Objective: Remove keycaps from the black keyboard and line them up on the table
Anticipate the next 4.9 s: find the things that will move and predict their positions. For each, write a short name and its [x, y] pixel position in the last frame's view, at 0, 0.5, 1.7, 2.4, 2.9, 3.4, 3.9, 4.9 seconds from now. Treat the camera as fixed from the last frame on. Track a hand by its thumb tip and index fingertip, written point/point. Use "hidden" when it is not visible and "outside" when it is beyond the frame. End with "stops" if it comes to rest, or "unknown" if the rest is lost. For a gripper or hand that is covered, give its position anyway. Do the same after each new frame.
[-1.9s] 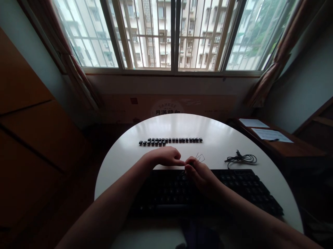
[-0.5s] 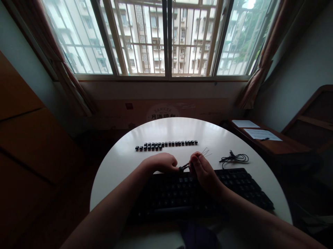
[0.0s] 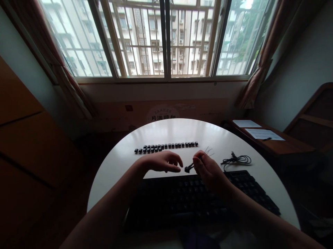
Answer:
black keycap: [187, 169] [187, 169] hidden hidden hidden hidden hidden [167, 154]
left hand: [182, 171]/[182, 170] [187, 175]/[190, 170] [164, 133]/[165, 138] [162, 134]/[161, 140] [159, 132]/[160, 141] [163, 138]/[166, 140] [168, 141]/[168, 140] [167, 156]/[172, 153]

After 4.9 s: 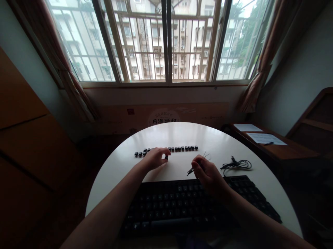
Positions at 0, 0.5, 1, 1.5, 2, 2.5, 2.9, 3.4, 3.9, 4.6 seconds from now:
left hand: [167, 160]/[171, 157] [163, 159]/[167, 156] [164, 159]/[168, 158] [164, 157]/[167, 157] [163, 156]/[165, 153] [163, 156]/[164, 154] [164, 155]/[164, 153] [163, 155]/[164, 153] [164, 154]/[165, 152] [159, 150]/[156, 154]

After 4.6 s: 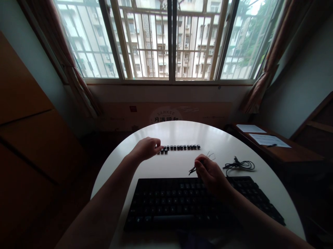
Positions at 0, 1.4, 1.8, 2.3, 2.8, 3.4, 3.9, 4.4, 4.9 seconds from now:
left hand: [162, 148]/[158, 151] [165, 163]/[166, 155] [166, 159]/[167, 146] [166, 159]/[167, 148] [166, 152]/[168, 151] [166, 153]/[167, 152] [165, 152]/[166, 147] [155, 140]/[156, 139] [166, 151]/[167, 149]

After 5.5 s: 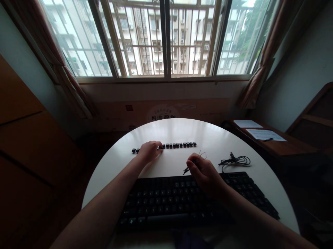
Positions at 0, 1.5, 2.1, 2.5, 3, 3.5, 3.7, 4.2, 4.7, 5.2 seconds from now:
wire keycap puller: [194, 163] [187, 169] [184, 178] [186, 172] [197, 158] [195, 161] [196, 158] [196, 159] [194, 160] [194, 161]
black keycap: hidden hidden hidden hidden [181, 163] [179, 163] [177, 158] [158, 136] [147, 109] [167, 136]
left hand: [161, 150]/[162, 148] [181, 173]/[173, 175] [180, 173]/[173, 175] [183, 168]/[176, 175] [183, 157]/[181, 170] [183, 164]/[185, 164] [179, 159]/[184, 157] [161, 138]/[160, 136] [150, 112]/[148, 109] [168, 139]/[170, 138]
right hand: [186, 163]/[188, 169] [180, 171]/[182, 176] [175, 183]/[180, 183] [178, 176]/[182, 180] [192, 156]/[191, 159] [189, 161]/[187, 163] [191, 159]/[189, 160] [190, 159]/[189, 160] [189, 160]/[187, 161] [188, 161]/[186, 163]

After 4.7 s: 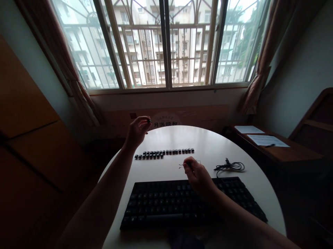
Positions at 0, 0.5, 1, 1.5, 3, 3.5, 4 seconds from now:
black keycap: [148, 121] [167, 143] [163, 148] [164, 152] [165, 155] stops
left hand: [152, 124]/[149, 120] [167, 146]/[169, 145] [166, 151]/[167, 151] [165, 155]/[167, 154] [164, 156]/[165, 154] [161, 157]/[163, 154] [162, 154]/[161, 151]

